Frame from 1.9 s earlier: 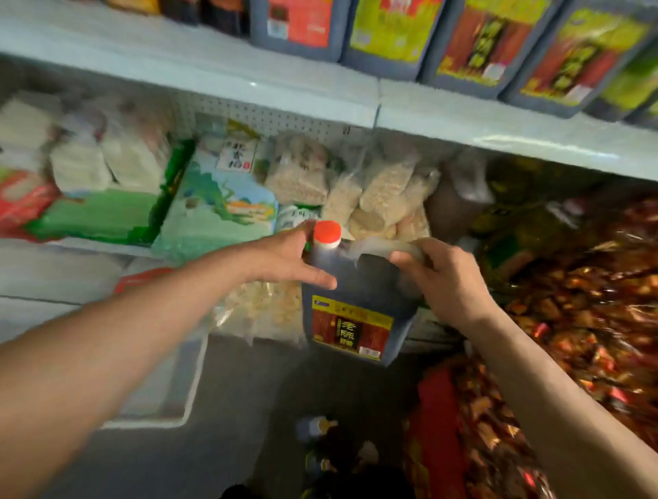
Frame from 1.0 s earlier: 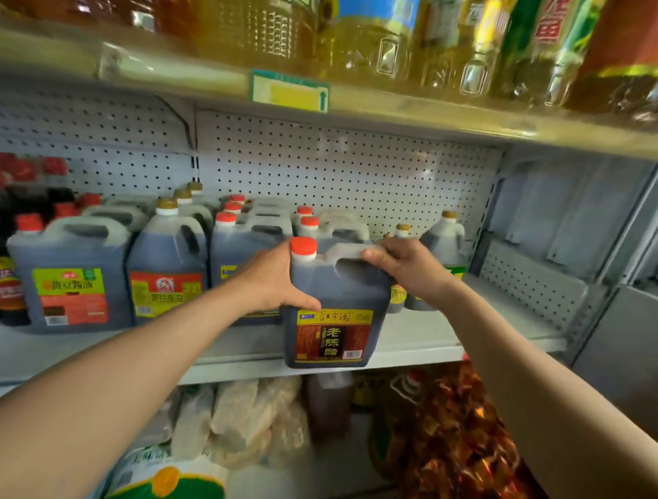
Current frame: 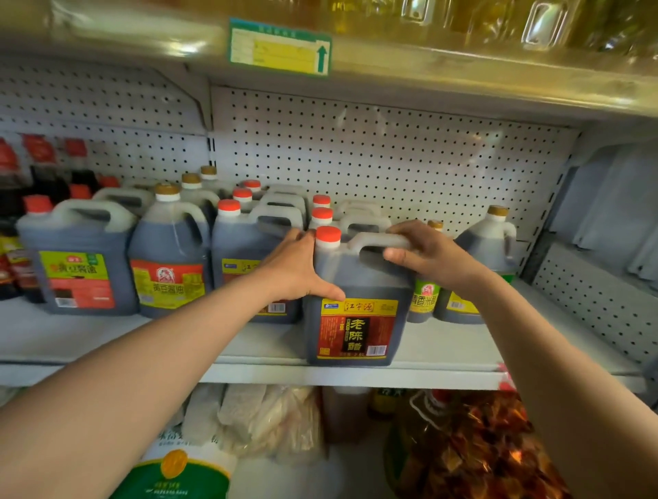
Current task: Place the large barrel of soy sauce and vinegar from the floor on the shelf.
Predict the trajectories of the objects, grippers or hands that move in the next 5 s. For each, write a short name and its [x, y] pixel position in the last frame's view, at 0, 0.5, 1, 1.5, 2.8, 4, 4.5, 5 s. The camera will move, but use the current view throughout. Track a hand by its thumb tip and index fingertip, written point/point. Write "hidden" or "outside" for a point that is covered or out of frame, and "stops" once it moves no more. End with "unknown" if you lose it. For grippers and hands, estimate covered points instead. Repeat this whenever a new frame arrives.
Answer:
square dark vinegar jug with red cap: [357, 303] [357, 302] [354, 290] [347, 271] stops
left hand: [346, 300]/[323, 235] [344, 311]/[346, 218] [340, 294]/[341, 224] [335, 272]/[331, 210] [329, 181]/[318, 182] [229, 120]/[239, 144] [196, 176]/[204, 185] [202, 175]/[207, 188]
right hand: [384, 253]/[386, 236] [377, 306]/[388, 233] [369, 291]/[382, 224] [361, 272]/[374, 212] [368, 160]/[371, 190] [334, 136]/[334, 155] [239, 180]/[245, 191] [247, 188]/[259, 190]

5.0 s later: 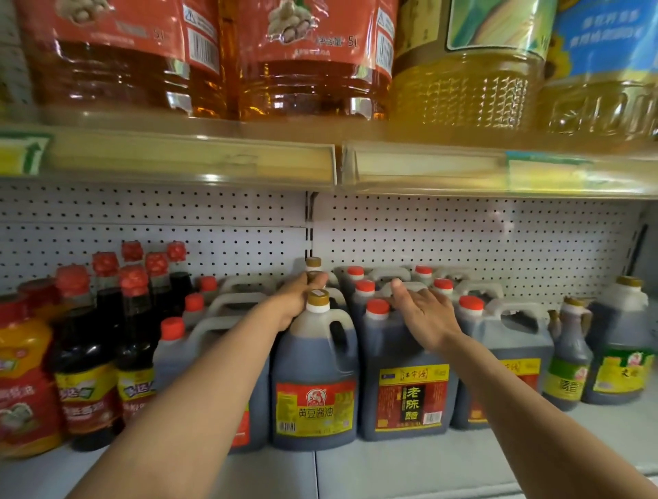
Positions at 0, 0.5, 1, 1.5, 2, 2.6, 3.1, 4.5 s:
left hand: [331, 272]/[326, 283] [330, 292]/[325, 302] [329, 303]/[315, 305] [249, 312]/[235, 314] [254, 314]/[239, 317] [325, 331]/[294, 305] [336, 327]/[303, 310] outside
right hand: [400, 287]/[395, 283] [387, 292]/[398, 313] [382, 297]/[391, 303] [385, 298]/[393, 301] [384, 297]/[392, 302] [376, 308]/[382, 309] [374, 310]/[387, 313] outside

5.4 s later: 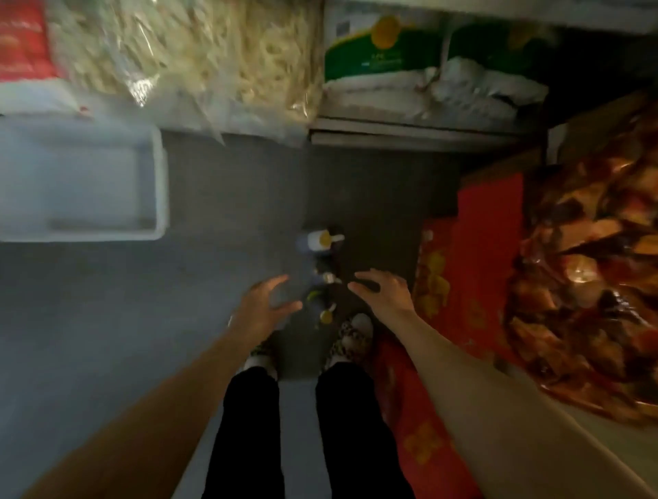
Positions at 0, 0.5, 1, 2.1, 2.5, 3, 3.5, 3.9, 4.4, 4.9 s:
small spouted rice vinegar bottle: [324, 274] [324, 274] [331, 268] [359, 283] [354, 287] [348, 291] [341, 294] [333, 292] [327, 294] [317, 295]
small spouted rice vinegar bottle: [320, 306] [320, 306] [320, 306] [320, 306] [320, 306] [321, 307] [310, 291] [309, 284] [296, 303] [272, 298]
left hand: [306, 307]/[285, 279] [322, 276]/[318, 260] [322, 272]/[326, 263] [351, 262]/[352, 266] [327, 316]/[317, 292] [332, 329]/[323, 294] [311, 283]/[310, 280] [311, 278]/[308, 271] [289, 282]/[293, 280] [263, 247]/[276, 258]
right hand: [349, 283]/[354, 275] [341, 283]/[343, 275] [345, 276]/[343, 272] [359, 292]/[361, 279] [357, 293]/[360, 282] [354, 295]/[356, 285] [347, 298]/[349, 288] [337, 296]/[340, 287] [331, 298]/[335, 290] [328, 295]/[335, 277]

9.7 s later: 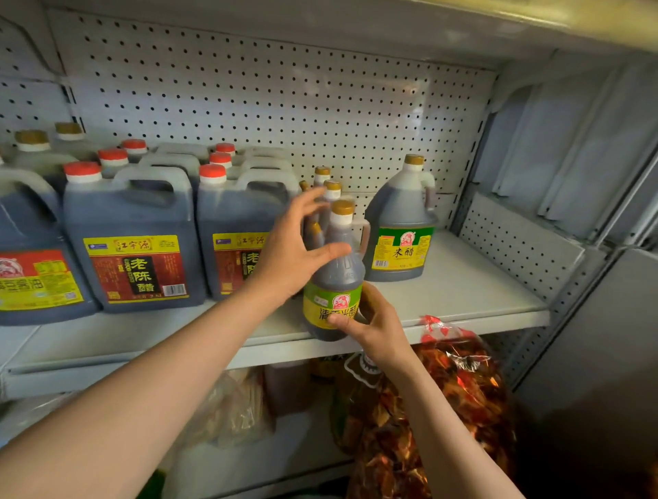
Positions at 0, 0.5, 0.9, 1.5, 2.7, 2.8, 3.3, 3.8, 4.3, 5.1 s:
small spouted rice vinegar bottle: [327, 214] [330, 201] [330, 189] hidden hidden [321, 176] [319, 189] stops
small spouted rice vinegar bottle: [334, 280] [333, 278] [332, 269] [328, 248] stops
small spouted rice vinegar bottle: [319, 187] [319, 187] [322, 172] [316, 165] [313, 164] [313, 163] [311, 171] stops
left hand: [348, 248]/[327, 193] [346, 252]/[345, 198] [346, 244]/[341, 193] [339, 223]/[329, 177] [338, 218]/[326, 174] [338, 217]/[329, 172] [275, 269]/[270, 198] outside outside outside
right hand: [330, 317]/[345, 286] [328, 315]/[344, 283] [330, 302]/[344, 275] [323, 276]/[339, 256] [324, 275]/[336, 255] [323, 275]/[335, 255] [318, 291]/[351, 267] outside/[178, 464] outside outside

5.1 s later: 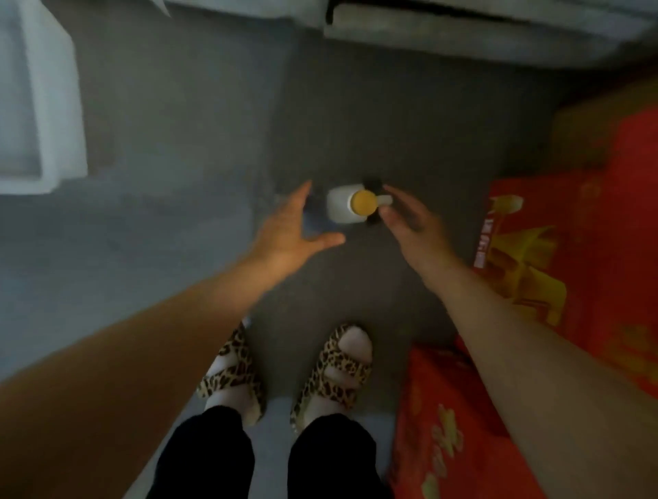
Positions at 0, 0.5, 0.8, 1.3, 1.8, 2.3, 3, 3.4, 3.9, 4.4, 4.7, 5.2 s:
large rice vinegar jug with gold cap: [343, 208] [341, 156] [333, 143] [307, 295] hidden hidden hidden hidden hidden hidden hidden hidden
left hand: [345, 241]/[310, 186] [340, 162]/[316, 140] [329, 123]/[311, 124] [300, 226]/[298, 252] unknown
right hand: [380, 205]/[383, 187] [356, 178]/[369, 148] [345, 184]/[366, 133] [324, 292]/[340, 254] unknown

